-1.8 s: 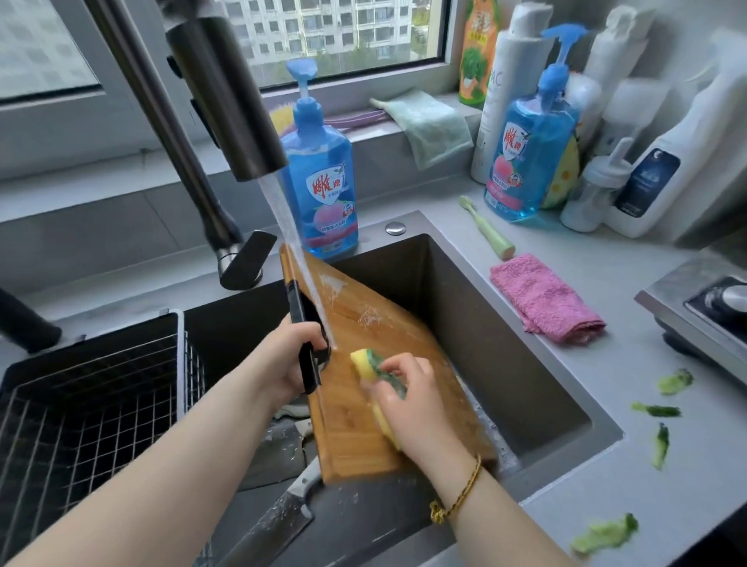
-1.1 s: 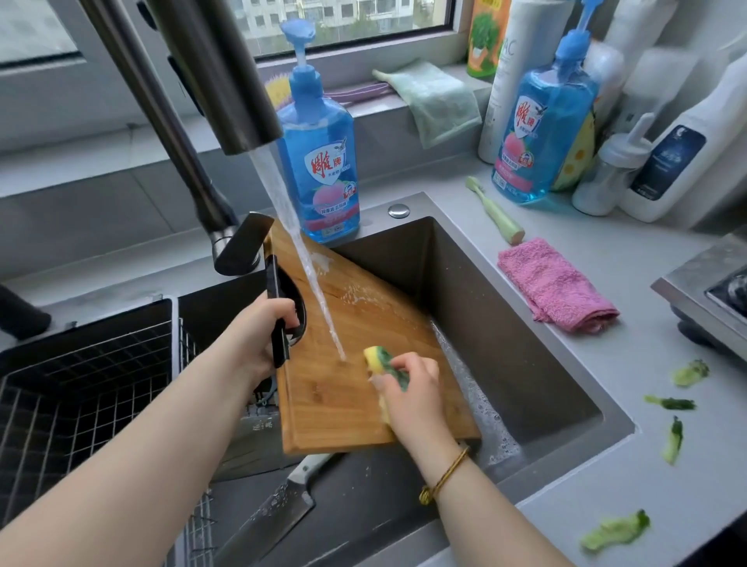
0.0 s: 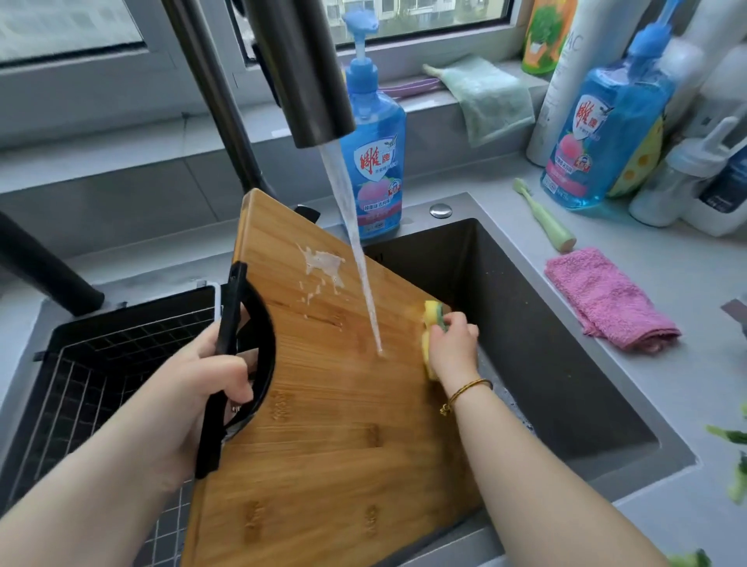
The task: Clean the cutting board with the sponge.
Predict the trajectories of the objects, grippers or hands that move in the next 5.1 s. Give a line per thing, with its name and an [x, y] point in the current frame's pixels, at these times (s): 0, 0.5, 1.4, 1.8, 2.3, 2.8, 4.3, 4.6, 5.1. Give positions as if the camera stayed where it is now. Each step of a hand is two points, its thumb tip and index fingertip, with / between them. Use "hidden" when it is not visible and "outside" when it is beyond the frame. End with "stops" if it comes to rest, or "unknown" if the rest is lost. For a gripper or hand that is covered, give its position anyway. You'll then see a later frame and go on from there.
wooden cutting board with black handle: [333, 403] [319, 402] [298, 409] [301, 404] [280, 406] [306, 457] [326, 366] [377, 382] [449, 391]
yellow and green sponge: [433, 331] [421, 300] [424, 393] [408, 288] [423, 332] [595, 524] outside stops
left hand: [246, 428]/[304, 334] [203, 399]/[234, 314] [203, 402]/[230, 331] [198, 407]/[232, 300] [182, 455]/[246, 335] [197, 460]/[215, 396] [101, 481]/[210, 316] [209, 421]/[251, 356] [299, 419]/[295, 437]
right hand: [433, 317]/[434, 310] [419, 301]/[421, 292] [428, 385]/[428, 372] [409, 292]/[411, 283] [427, 314]/[424, 320] [602, 498]/[589, 516] [484, 323]/[488, 338] [542, 320]/[549, 329] [621, 299]/[633, 307]

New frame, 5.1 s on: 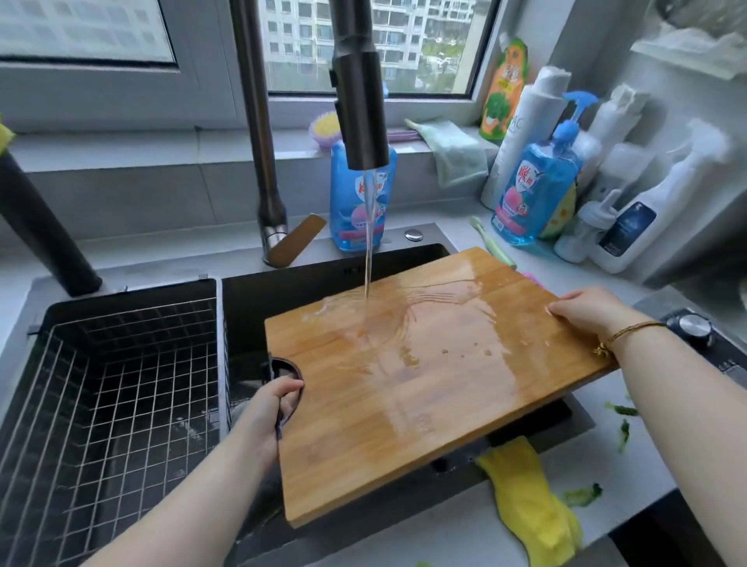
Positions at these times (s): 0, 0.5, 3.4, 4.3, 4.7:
wooden cutting board with black handle: [426, 365] [438, 353] [262, 310] [250, 308] [379, 295]
left hand: [303, 388]/[306, 394] [325, 382]/[337, 394] [111, 261]/[133, 248] [116, 255]/[126, 226] [237, 290]/[255, 265]
right hand: [546, 302]/[553, 310] [568, 302]/[556, 290] [428, 279]/[408, 279] [430, 290]/[418, 287] [522, 244]/[510, 234]

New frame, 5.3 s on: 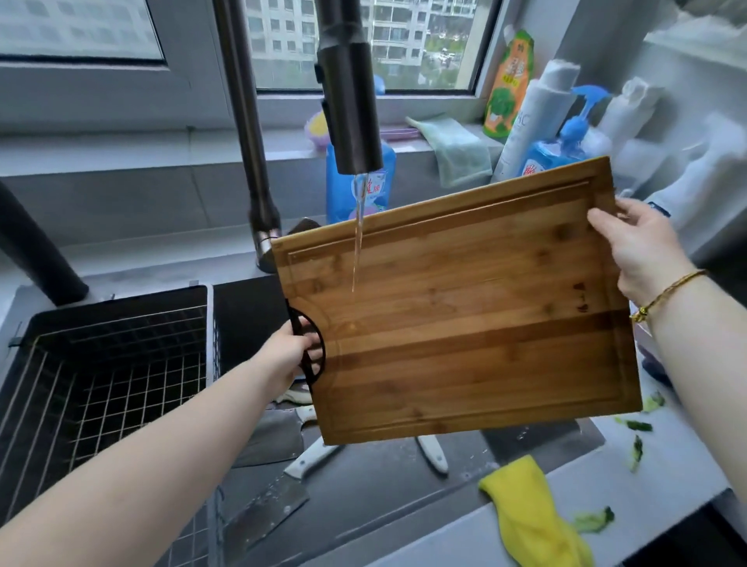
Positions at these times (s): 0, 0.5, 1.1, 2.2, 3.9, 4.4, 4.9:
wooden cutting board with black handle: [461, 313] [440, 342] [351, 337] [313, 390] [62, 316] outside outside
left hand: [308, 338]/[323, 328] [294, 331]/[305, 330] [300, 269]/[309, 259] [299, 330]/[323, 309] unknown
right hand: [583, 206]/[588, 191] [546, 228]/[549, 223] [457, 268]/[473, 264] [348, 226]/[363, 208] [238, 370]/[234, 382] [195, 417]/[221, 382] [216, 443]/[198, 452]

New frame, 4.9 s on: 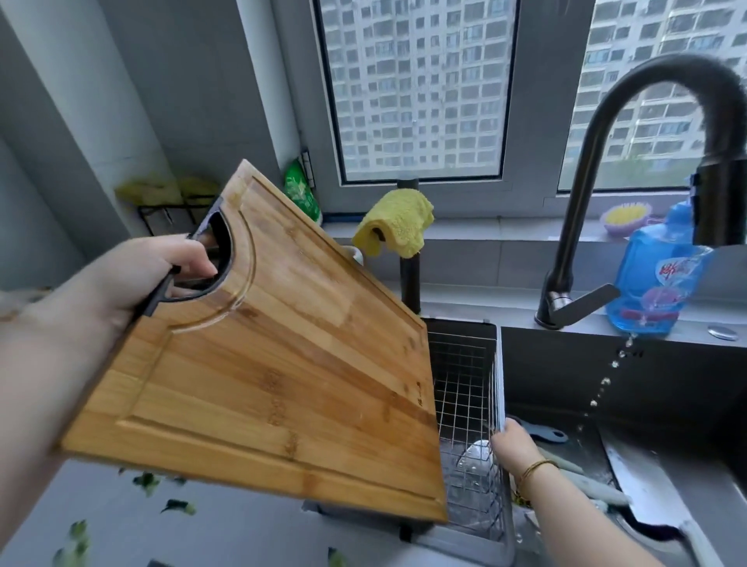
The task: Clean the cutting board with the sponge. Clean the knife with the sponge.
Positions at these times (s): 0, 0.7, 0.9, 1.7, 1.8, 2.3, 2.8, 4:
wooden cutting board with black handle: [292, 362] [372, 392] [380, 393] [384, 411] [386, 409] [357, 405] stops
left hand: [223, 266]/[227, 260] [326, 312]/[336, 301] [323, 312]/[328, 306] [314, 320]/[308, 303] [321, 326]/[303, 306] [459, 381]/[470, 370] [564, 455]/[551, 401] outside
right hand: [500, 439]/[489, 438] [491, 432]/[487, 432] [490, 428]/[485, 426] [488, 426]/[483, 417] [488, 425]/[484, 414] [531, 430]/[534, 417] outside outside

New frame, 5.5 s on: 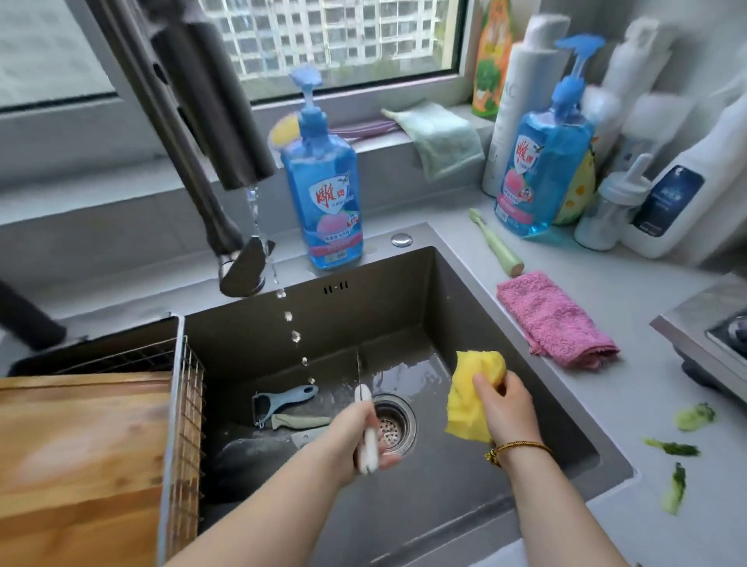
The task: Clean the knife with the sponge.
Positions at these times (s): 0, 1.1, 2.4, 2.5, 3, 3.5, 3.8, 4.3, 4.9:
yellow and green sponge: [473, 394] [139, 411] [185, 379] [135, 407] [225, 368] [247, 350] [272, 343] [286, 354] [292, 338]
broad cleaver with white handle: [364, 409] [122, 445] [166, 438] [169, 438] [212, 410] [268, 366] [281, 366] [284, 356] [289, 366]
left hand: [373, 428]/[377, 425] [28, 499]/[123, 512] [116, 505]/[126, 472] [123, 501]/[130, 468] [177, 471]/[187, 430] [238, 416]/[244, 390] [247, 416]/[251, 392] [260, 416]/[259, 400] [268, 435]/[250, 373]
right hand: [472, 373]/[472, 373] [188, 394]/[183, 376] [222, 358]/[230, 340] [175, 391]/[177, 376] [262, 358]/[258, 339] [274, 344]/[275, 326] [298, 338]/[296, 321] [318, 355]/[307, 343] [318, 332]/[312, 318]

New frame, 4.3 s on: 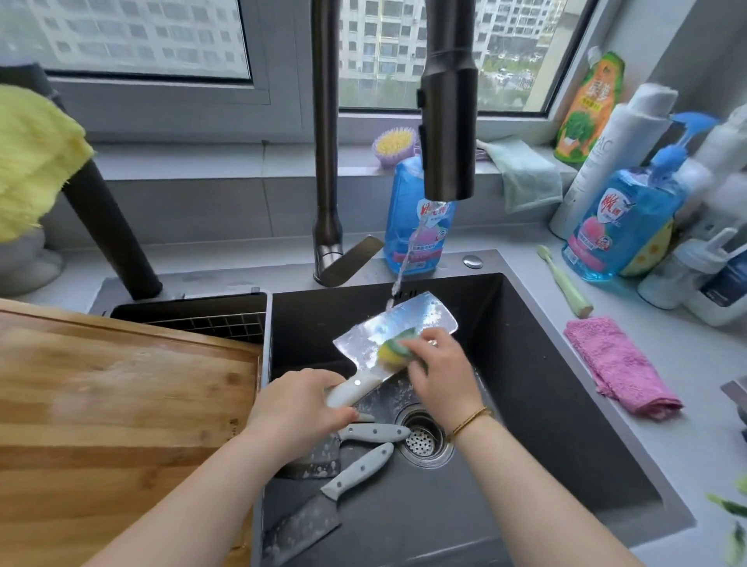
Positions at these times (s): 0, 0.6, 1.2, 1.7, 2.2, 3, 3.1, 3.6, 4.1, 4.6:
yellow and green sponge: [397, 350] [401, 338] [396, 350] [421, 306] [397, 327] [406, 316] [405, 311] [429, 312] [416, 345] [571, 560]
broad cleaver with white handle: [379, 351] [383, 360] [374, 369] [375, 355] [372, 340] [374, 347] [373, 344] [385, 346] [384, 350] [401, 411]
left hand: [362, 401]/[356, 386] [368, 419]/[351, 360] [351, 386]/[363, 398] [348, 378]/[369, 393] [362, 374]/[374, 378] [362, 388]/[373, 398] [361, 385]/[374, 396] [353, 356]/[384, 390] [361, 361]/[385, 393] [391, 435]/[376, 478]
right hand: [411, 356]/[398, 343] [411, 335]/[403, 320] [404, 352]/[397, 331] [431, 302]/[427, 287] [402, 326]/[397, 308] [414, 314]/[410, 297] [414, 308]/[408, 290] [433, 312]/[432, 296] [413, 335]/[411, 319] [578, 537]/[556, 528]

